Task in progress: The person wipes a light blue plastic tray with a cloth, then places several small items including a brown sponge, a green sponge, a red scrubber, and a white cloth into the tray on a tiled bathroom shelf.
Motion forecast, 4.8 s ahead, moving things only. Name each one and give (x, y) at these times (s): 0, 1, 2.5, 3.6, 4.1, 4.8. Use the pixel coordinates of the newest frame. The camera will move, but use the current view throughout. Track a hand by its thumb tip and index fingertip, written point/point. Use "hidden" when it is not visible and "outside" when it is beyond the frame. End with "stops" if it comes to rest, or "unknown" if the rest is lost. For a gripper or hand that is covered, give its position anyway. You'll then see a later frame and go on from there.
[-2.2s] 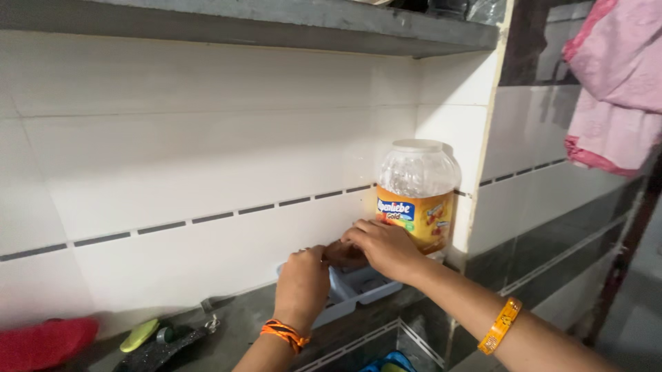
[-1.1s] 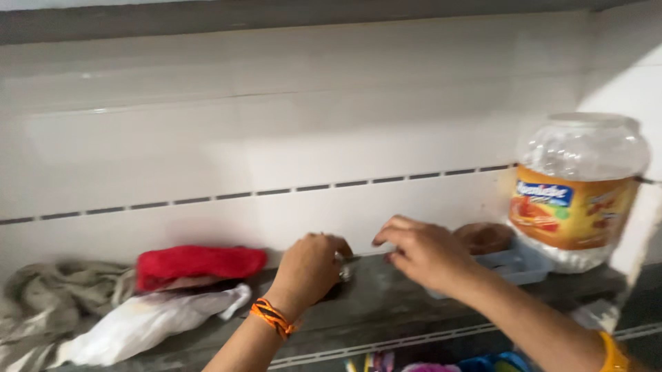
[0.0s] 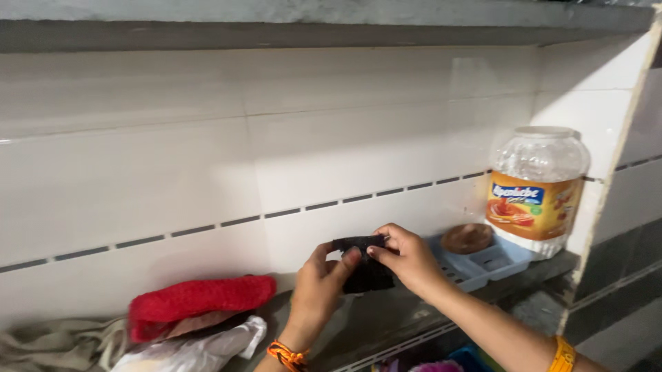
black scouring pad: (365, 265) (450, 263) stops
small shiny metal piece: (360, 284) (360, 284) hidden (454, 228) hidden hidden
left hand: (352, 253)/(342, 245) (430, 259)/(432, 260) (404, 298)/(401, 295) (433, 263)/(428, 257) (386, 248)/(392, 240) (319, 286)/(315, 278)
right hand: (370, 249)/(373, 240) (456, 267)/(454, 253) (425, 305)/(426, 305) (457, 232)/(454, 223) (424, 242)/(412, 233) (332, 269)/(337, 260)

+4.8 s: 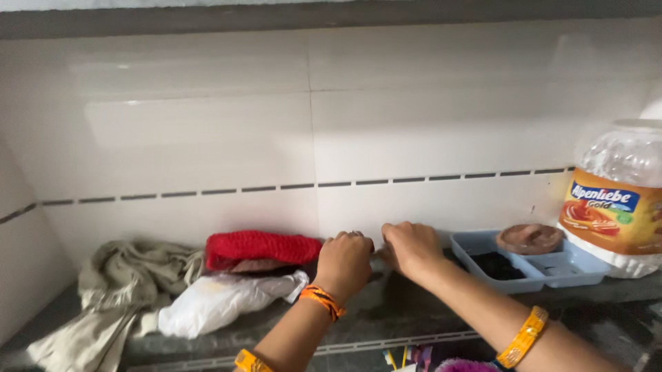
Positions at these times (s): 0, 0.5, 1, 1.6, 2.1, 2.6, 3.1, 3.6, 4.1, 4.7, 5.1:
round brown dish: (530, 239) (530, 239) (530, 239) (530, 239) (530, 239) (530, 239) (530, 239) (530, 239) (530, 239) (559, 242) (553, 241)
small grey fitting: hidden (409, 246) (525, 255) hidden hidden (577, 270) (577, 270) (577, 270) (577, 270) (577, 270) hidden
small dark cap: (373, 280) (373, 280) (373, 280) (373, 280) (373, 280) (370, 274) (366, 268) hidden hidden (561, 272) (561, 272)
left hand: (369, 263)/(366, 256) (419, 261)/(414, 235) (550, 260)/(546, 245) (573, 264)/(569, 230) (557, 247)/(559, 225) (366, 264)/(377, 259) (354, 276)/(360, 255) (513, 260)/(525, 243) (554, 255)/(570, 227) (546, 259)/(558, 236) (564, 260)/(577, 234)
right hand: (383, 250)/(389, 243) (424, 250)/(415, 242) (551, 260)/(549, 256) (592, 265)/(584, 254) (573, 244)/(569, 237) (392, 287)/(390, 274) (370, 278)/(374, 266) (576, 224)/(568, 211) (585, 257)/(572, 244) (601, 251)/(594, 242) (605, 258)/(589, 254)

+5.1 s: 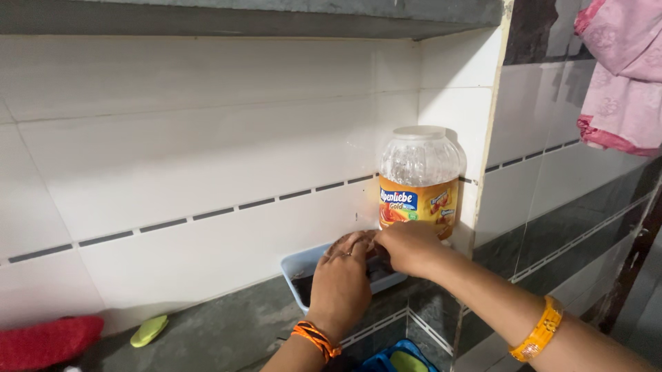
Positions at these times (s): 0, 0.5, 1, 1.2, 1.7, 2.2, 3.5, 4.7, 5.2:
green soap piece: (150, 331) (150, 331) (150, 331) (150, 331) (150, 331) (150, 331) (240, 261) (374, 234) (368, 250)
left hand: (358, 268)/(367, 240) (355, 274)/(360, 242) (349, 271)/(357, 237) (350, 272)/(358, 236) (350, 275)/(353, 241) (303, 264)/(310, 236) (202, 294)/(204, 252) (365, 229)/(374, 226) (364, 228)/(375, 237)
right hand: (397, 254)/(387, 252) (391, 262)/(382, 256) (380, 263)/(367, 247) (378, 266)/(364, 253) (378, 262)/(374, 252) (346, 246)/(344, 238) (238, 269)/(234, 255) (382, 245)/(376, 228) (387, 260)/(381, 246)

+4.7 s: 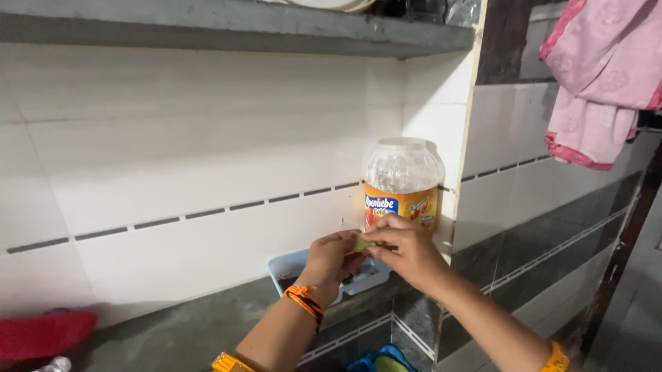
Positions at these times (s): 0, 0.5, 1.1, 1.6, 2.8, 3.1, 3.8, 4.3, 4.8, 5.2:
green soap piece: (361, 243) (354, 258) (362, 249) (328, 254) (369, 249) (374, 271) (366, 275) stops
red scrubber: (46, 335) (46, 335) (46, 335) (46, 335) (46, 335) (46, 335) (46, 335) (31, 333) (51, 309) (110, 261)
left hand: (352, 238)/(361, 235) (352, 237)/(363, 246) (351, 239)/(363, 236) (316, 246)/(325, 242) (347, 257)/(340, 245) (351, 264)/(351, 246) (214, 266)/(217, 266) outside outside outside
right hand: (368, 253)/(363, 236) (372, 267)/(366, 254) (380, 251)/(365, 235) (374, 256)/(362, 256) (377, 242)/(361, 237) (379, 262)/(370, 257) (226, 272)/(228, 266) outside outside (59, 282)/(62, 251)

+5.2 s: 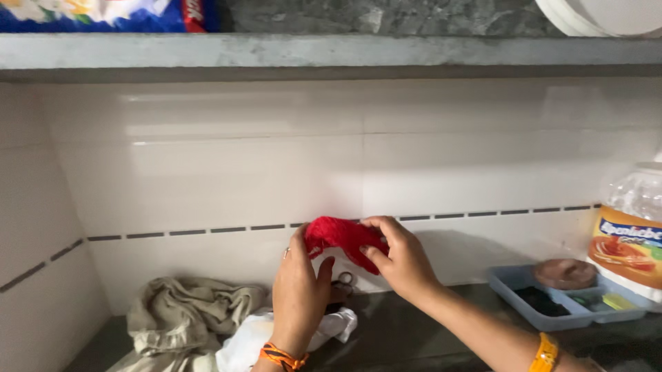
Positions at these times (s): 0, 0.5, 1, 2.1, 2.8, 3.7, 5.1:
red scrubber: (346, 239) (464, 236) (538, 275) (554, 284) (564, 286) (552, 284) (558, 290)
left hand: (331, 259)/(304, 227) (458, 244)/(446, 232) (546, 270)/(534, 251) (569, 302)/(541, 295) (577, 307)/(554, 282) (539, 282)/(536, 268) (350, 275)/(344, 265)
right hand: (365, 247)/(366, 225) (497, 238)/(497, 215) (575, 268)/(560, 251) (606, 285)/(604, 277) (592, 281)/(574, 268) (591, 277)/(565, 266) (363, 277)/(362, 268)

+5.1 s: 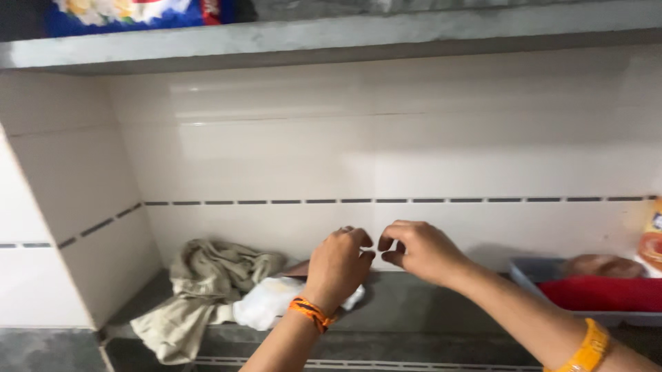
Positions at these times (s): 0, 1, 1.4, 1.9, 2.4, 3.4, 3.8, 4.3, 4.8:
brown sponge pad: (297, 270) (348, 269) (367, 246) (560, 244) (576, 259) (578, 265) (583, 265) (592, 264) (610, 262)
left hand: (371, 256)/(367, 246) (337, 281)/(319, 259) (357, 263)/(337, 228) (576, 262)/(531, 220) (589, 276)/(542, 236) (575, 284)/(560, 248) (573, 282)/(569, 247) (572, 272)/(561, 241) (436, 238)/(435, 220)
right hand: (383, 258)/(384, 251) (356, 281)/(347, 261) (370, 261)/(367, 240) (598, 257)/(572, 232) (623, 273)/(599, 247) (613, 277)/(589, 254) (614, 276)/(589, 256) (609, 266)/(591, 251) (442, 237)/(441, 224)

